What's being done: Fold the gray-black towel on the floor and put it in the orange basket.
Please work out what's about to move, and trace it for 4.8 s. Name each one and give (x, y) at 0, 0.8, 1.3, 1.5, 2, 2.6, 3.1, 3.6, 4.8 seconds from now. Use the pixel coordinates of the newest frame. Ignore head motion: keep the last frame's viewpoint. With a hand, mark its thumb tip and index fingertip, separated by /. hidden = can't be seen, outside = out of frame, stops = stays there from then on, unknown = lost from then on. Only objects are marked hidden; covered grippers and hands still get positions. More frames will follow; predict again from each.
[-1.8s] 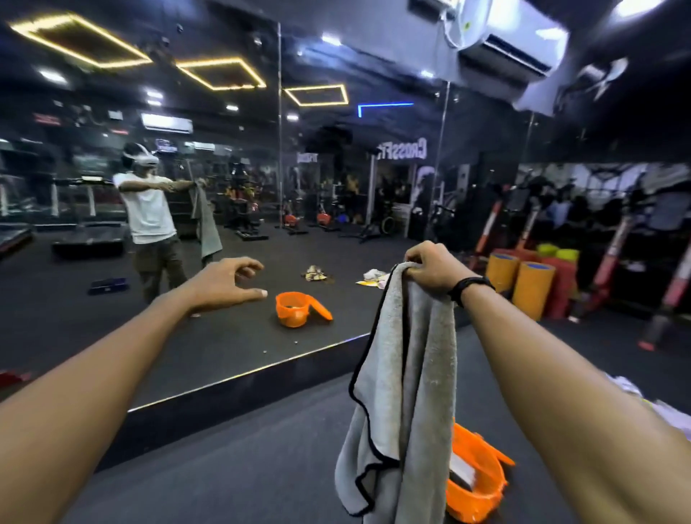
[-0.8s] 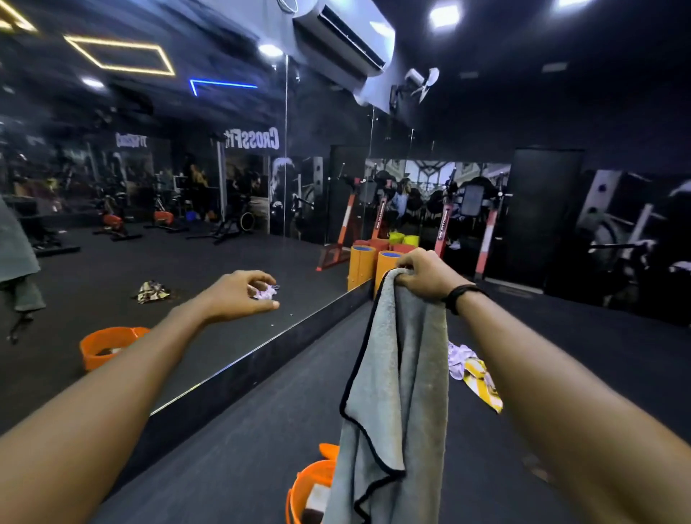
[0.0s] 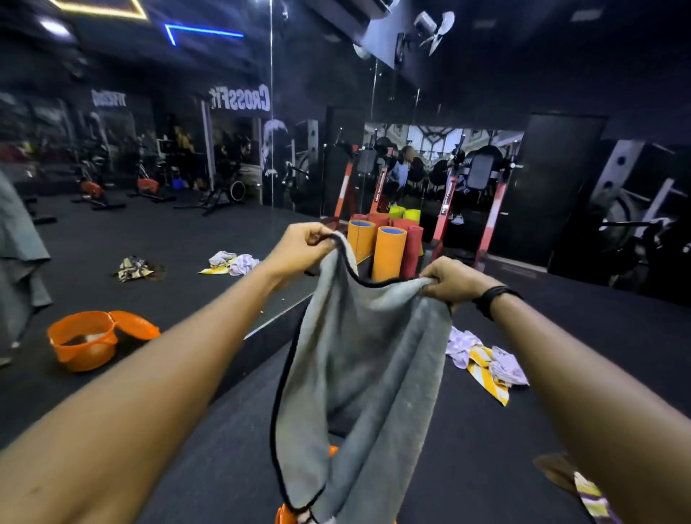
gray towel with black trim: (356, 378) (356, 330) (350, 313) (350, 327) (349, 318) (352, 317) (353, 326) (335, 328) (332, 302)
left hand: (338, 243)/(341, 243) (355, 227)/(354, 229) (317, 265)/(315, 270) (333, 238)/(317, 252) (312, 262)/(311, 263) (331, 250)/(324, 250) (352, 236)/(352, 238) (361, 239)/(362, 244) (334, 188)/(343, 194)
right hand: (421, 293)/(432, 296) (366, 231)/(369, 231) (407, 184)/(405, 197) (358, 216)/(367, 210) (381, 206)/(382, 210) (369, 228)/(373, 231) (354, 241)/(363, 237) (357, 235)/(359, 235) (346, 267)/(348, 262)

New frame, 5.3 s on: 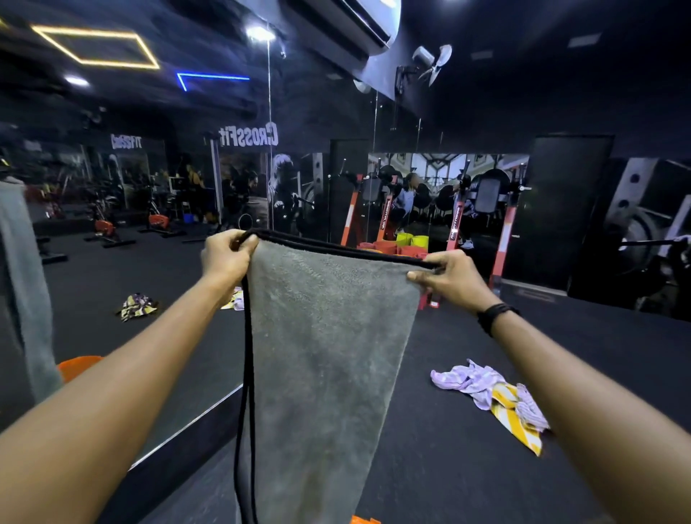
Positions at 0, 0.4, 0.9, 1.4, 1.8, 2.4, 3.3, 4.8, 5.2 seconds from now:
gray towel with black trim: (322, 367) (348, 388) (360, 351) (368, 376) (375, 372) (366, 386) (373, 387) (368, 371) (367, 372)
left hand: (253, 237)/(256, 241) (268, 275)/(265, 280) (317, 307)/(314, 309) (328, 329)/(326, 326) (323, 298)/(322, 298) (323, 329)/(319, 322) (317, 288)/(313, 292) (308, 260)/(304, 255) (304, 269)/(298, 251)
right hand: (406, 277)/(421, 284) (417, 294)/(427, 283) (424, 312)/(423, 312) (424, 327)/(424, 327) (429, 299)/(421, 293) (437, 331)/(432, 330) (440, 285)/(433, 290) (446, 255)/(449, 257) (443, 270)/(446, 259)

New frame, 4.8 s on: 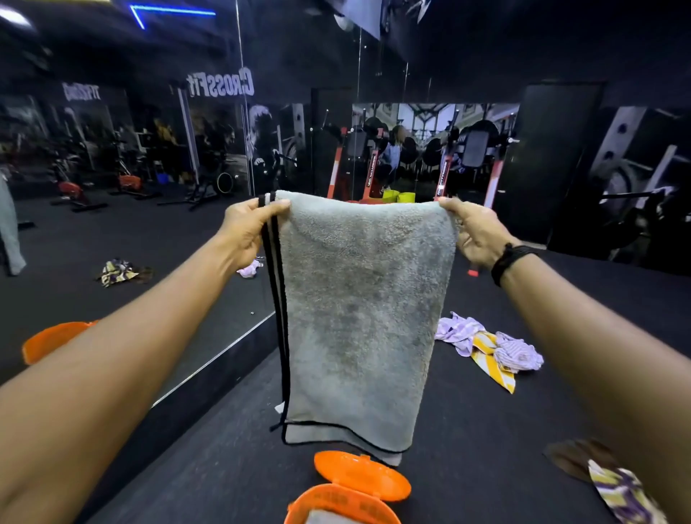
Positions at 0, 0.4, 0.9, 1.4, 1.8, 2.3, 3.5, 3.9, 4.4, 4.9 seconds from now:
gray towel with black trim: (356, 322) (356, 323) (359, 352) (357, 298) (351, 330) (342, 308) (352, 302) (352, 308) (358, 239) (354, 275)
left hand: (290, 210)/(286, 204) (287, 220)/(279, 201) (289, 263)/(279, 252) (303, 272)/(298, 264) (294, 239)/(296, 246) (289, 253)/(282, 253) (281, 233)/(271, 215) (281, 258)/(277, 240) (292, 178)/(281, 158) (299, 259)/(273, 220)
right hand: (436, 202)/(440, 204) (434, 217)/(437, 206) (434, 254)/(444, 249) (421, 264)/(415, 258) (421, 238)/(413, 247) (413, 262)/(407, 260) (424, 240)/(435, 223) (421, 261)/(425, 244) (434, 189)/(437, 180) (415, 257)/(423, 220)

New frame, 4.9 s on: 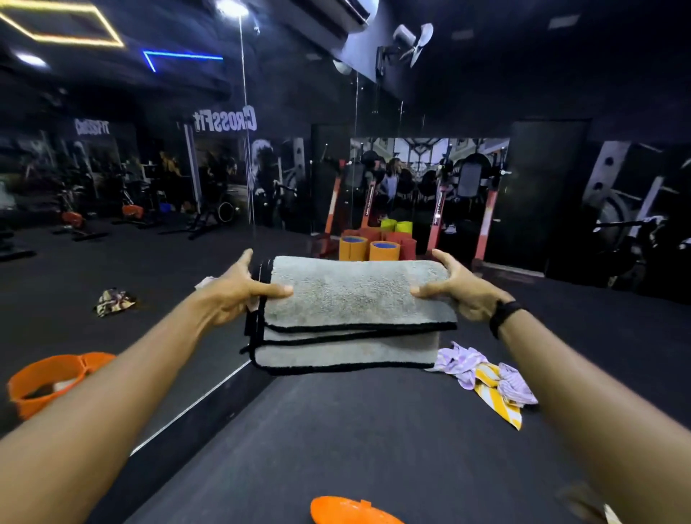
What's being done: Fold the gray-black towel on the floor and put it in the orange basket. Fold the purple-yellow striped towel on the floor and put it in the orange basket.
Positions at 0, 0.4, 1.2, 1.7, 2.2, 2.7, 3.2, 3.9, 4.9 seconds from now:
gray towel with black trim: (351, 313) (347, 313) (364, 325) (374, 392) (400, 489) outside outside outside hidden
left hand: (296, 299)/(271, 258) (286, 314)/(273, 292) (292, 309)/(291, 296) (309, 388)/(303, 373) (291, 464)/(287, 452) outside/(298, 520) outside outside (374, 298)/(367, 279)
right hand: (412, 295)/(420, 257) (416, 310)/(414, 293) (417, 295)/(410, 285) (386, 359)/(387, 346) (397, 466)/(412, 454) outside outside outside (446, 311)/(453, 295)

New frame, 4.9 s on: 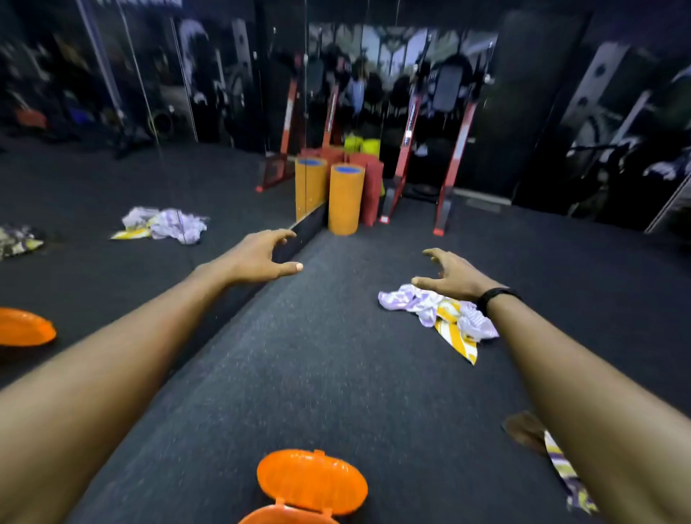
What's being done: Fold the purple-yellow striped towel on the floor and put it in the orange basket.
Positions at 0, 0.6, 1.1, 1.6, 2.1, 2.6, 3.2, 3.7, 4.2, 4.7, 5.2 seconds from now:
purple-yellow striped towel: (569, 476) (569, 476) (569, 476) (569, 476) (569, 476) (569, 476) (569, 476) (569, 476) (569, 476) (585, 466) (628, 424)
left hand: (302, 267)/(293, 233) (307, 162)/(302, 126) (420, 238)/(416, 199) (688, 297)/(673, 252) outside outside outside (658, 368)/(644, 359) (582, 421)/(575, 417) (527, 464)/(522, 462) (643, 366)/(634, 358)
right hand: (413, 282)/(424, 253) (505, 181)/(518, 160) (647, 276)/(671, 249) outside outside outside outside outside (641, 460)/(638, 453) (634, 451)/(633, 451) (688, 389)/(685, 386)

